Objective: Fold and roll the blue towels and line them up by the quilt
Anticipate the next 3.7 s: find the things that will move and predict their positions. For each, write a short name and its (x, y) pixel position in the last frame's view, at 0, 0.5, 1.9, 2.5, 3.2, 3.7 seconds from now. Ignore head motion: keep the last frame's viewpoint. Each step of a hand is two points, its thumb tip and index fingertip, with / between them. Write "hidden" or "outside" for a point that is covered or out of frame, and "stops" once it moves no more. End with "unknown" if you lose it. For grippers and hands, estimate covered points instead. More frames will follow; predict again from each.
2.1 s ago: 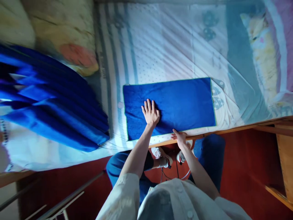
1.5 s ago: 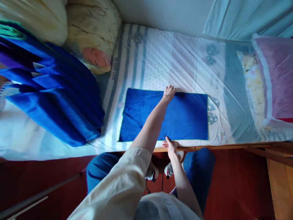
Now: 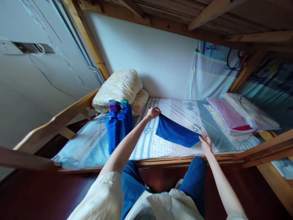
blue towel with green trim: (178, 131) (173, 129) (170, 117) (168, 139) (167, 142) (167, 142)
left hand: (161, 113)/(160, 113) (150, 110)/(149, 109) (149, 111)/(147, 109) (149, 153)/(149, 148) (146, 158)/(144, 155) (151, 150)/(149, 149)
right hand: (198, 136)/(202, 137) (198, 125)/(201, 123) (190, 116)/(191, 113) (183, 152)/(185, 152) (185, 155)/(187, 155) (183, 151)/(185, 151)

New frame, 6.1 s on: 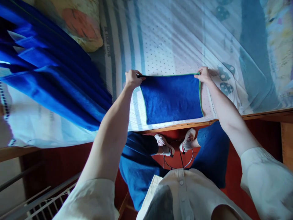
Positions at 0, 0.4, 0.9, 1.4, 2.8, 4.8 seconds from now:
blue towel with green trim: (172, 99) (170, 93) (170, 93) (170, 93) (170, 93) (175, 107)
left hand: (144, 75)/(141, 73) (163, 84)/(157, 75) (163, 96)/(159, 87) (166, 108)/(161, 99) (154, 109)/(148, 100) unknown
right hand: (195, 72)/(196, 69) (175, 86)/(176, 76) (178, 97)/(178, 86) (177, 104)/(179, 94) (194, 101)/(194, 92) (199, 118)/(202, 118)

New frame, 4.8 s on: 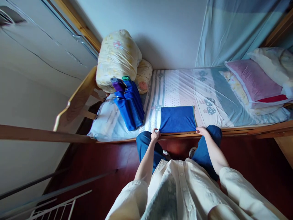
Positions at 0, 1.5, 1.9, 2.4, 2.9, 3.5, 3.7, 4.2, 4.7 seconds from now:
right hand: (194, 129)/(196, 128) (195, 125)/(196, 125) (195, 125)/(195, 125) (192, 128)/(189, 125) (194, 127)/(190, 124) (196, 127)/(193, 127) (195, 126)/(192, 125) (195, 124)/(197, 126) (194, 125)/(197, 127)

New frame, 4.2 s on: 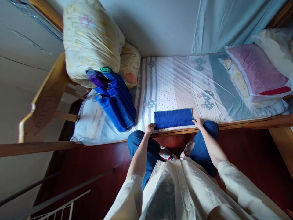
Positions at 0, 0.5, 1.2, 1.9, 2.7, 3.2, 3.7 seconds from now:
left hand: (155, 125)/(154, 125) (155, 125)/(154, 125) (159, 129)/(160, 123) (158, 131)/(160, 126) (155, 125)/(155, 125) (154, 126)/(154, 127) (156, 127)/(156, 123)
right hand: (192, 120)/(195, 122) (192, 121)/(195, 123) (190, 125)/(187, 122) (192, 126)/(188, 122) (191, 120)/(191, 118) (191, 121)/(192, 122) (193, 121)/(191, 118)

